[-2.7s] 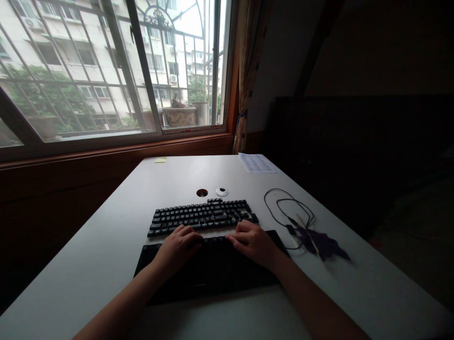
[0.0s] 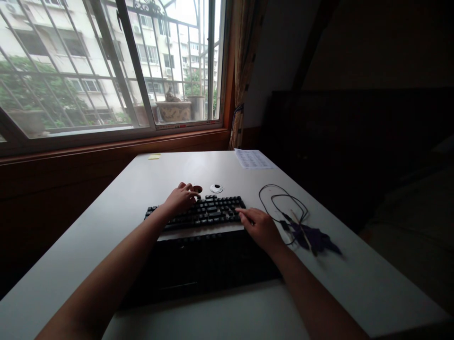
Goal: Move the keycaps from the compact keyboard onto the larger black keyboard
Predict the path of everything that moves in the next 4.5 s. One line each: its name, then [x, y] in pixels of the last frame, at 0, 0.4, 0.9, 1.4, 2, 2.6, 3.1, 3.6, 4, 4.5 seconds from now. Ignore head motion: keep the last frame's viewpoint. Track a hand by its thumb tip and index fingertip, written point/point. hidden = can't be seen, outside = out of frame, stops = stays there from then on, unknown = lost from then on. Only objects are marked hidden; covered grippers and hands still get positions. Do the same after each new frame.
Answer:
black keycap: [199, 197] [195, 198] [194, 197] [216, 211] [223, 233] stops
left hand: [194, 199]/[201, 198] [189, 197]/[194, 195] [196, 197]/[197, 198] [216, 216]/[214, 213] [224, 237]/[224, 234] [213, 243]/[216, 233] [182, 245]/[185, 238] stops
right hand: [242, 215]/[235, 212] [241, 215]/[235, 212] [241, 215]/[235, 213] [242, 215]/[235, 212] [241, 215]/[235, 213] [236, 221]/[232, 220] [226, 230]/[223, 233] [225, 230]/[223, 234] [224, 231]/[222, 235] [227, 230]/[222, 230]

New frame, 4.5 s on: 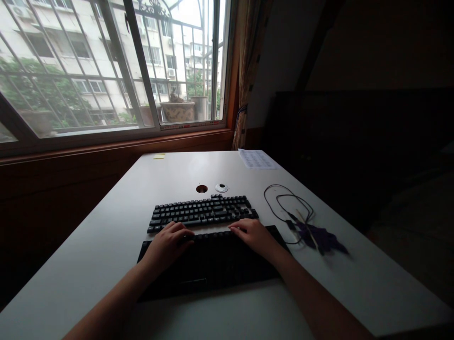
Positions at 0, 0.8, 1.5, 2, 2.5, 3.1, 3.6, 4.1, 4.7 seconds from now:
left hand: [190, 241]/[193, 238] [190, 241]/[193, 237] [189, 240]/[192, 237] [188, 241]/[190, 238] [192, 218]/[195, 218] [202, 196]/[214, 196] [199, 198]/[210, 197] [199, 194]/[207, 193] [207, 196]/[207, 197]
right hand: [233, 228]/[228, 229] [237, 220]/[231, 220] [233, 229]/[231, 228] [234, 228]/[231, 230] [246, 214]/[242, 214] [252, 211]/[247, 208] stops

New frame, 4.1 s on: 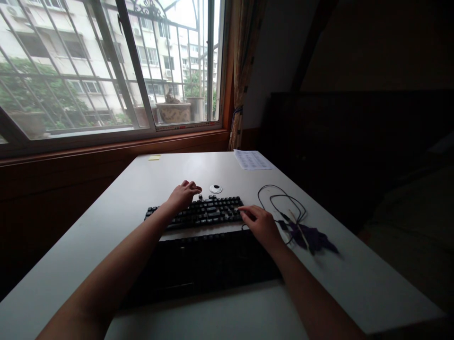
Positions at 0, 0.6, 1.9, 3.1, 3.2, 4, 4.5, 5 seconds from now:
black keycap: [201, 197] [199, 197] [226, 230] [229, 233] [229, 233] [228, 233] stops
left hand: [193, 195]/[202, 194] [201, 197]/[201, 198] [227, 237]/[228, 231] stops

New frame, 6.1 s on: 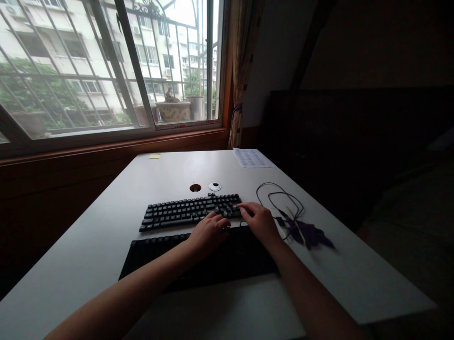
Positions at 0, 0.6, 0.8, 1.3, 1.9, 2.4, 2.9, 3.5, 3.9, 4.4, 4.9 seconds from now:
left hand: [227, 235]/[230, 229] [207, 238]/[210, 233] [204, 238]/[207, 233] [205, 238]/[206, 234] [205, 238]/[206, 234] [205, 237]/[206, 234] [205, 238]/[206, 234] [197, 229]/[200, 229] [142, 210]/[144, 209] [117, 213]/[120, 211] [121, 215]/[124, 213]
right hand: [243, 210]/[238, 207] [230, 226]/[230, 229] [229, 227]/[229, 229] [229, 227]/[229, 230] [230, 227]/[229, 229] [231, 224]/[229, 227] [231, 224]/[230, 227] [232, 222]/[231, 225] [237, 209]/[232, 208] [219, 193]/[210, 190] [215, 194]/[208, 193]

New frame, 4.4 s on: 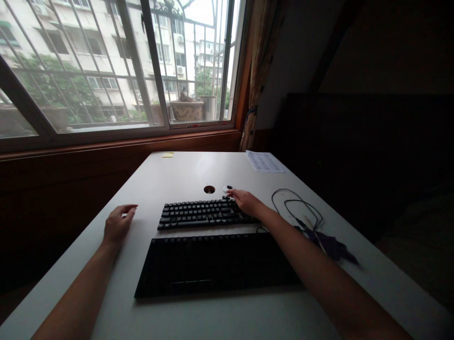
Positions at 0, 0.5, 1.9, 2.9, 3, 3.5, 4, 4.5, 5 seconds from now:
black keycap: [225, 197] [225, 197] [229, 197] [229, 196] [229, 196] [228, 193] [251, 231] [252, 234] [251, 235]
right hand: [234, 196]/[225, 192] [229, 197]/[221, 195] [236, 194]/[231, 195] [228, 196]/[227, 196] [228, 196]/[226, 196] [228, 195]/[227, 194] [255, 231]/[252, 231] [254, 237]/[251, 236] [254, 239]/[250, 234]

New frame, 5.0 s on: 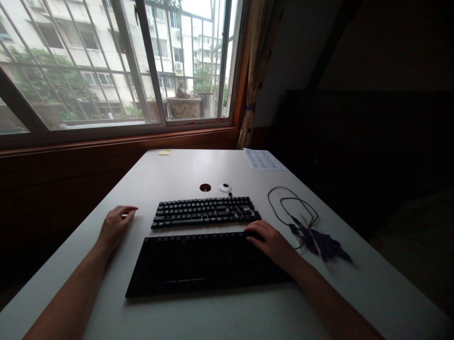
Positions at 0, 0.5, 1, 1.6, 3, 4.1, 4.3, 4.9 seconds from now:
right hand: [249, 238]/[245, 232] [251, 238]/[246, 236] [251, 237]/[249, 243] [254, 234]/[248, 235] stops

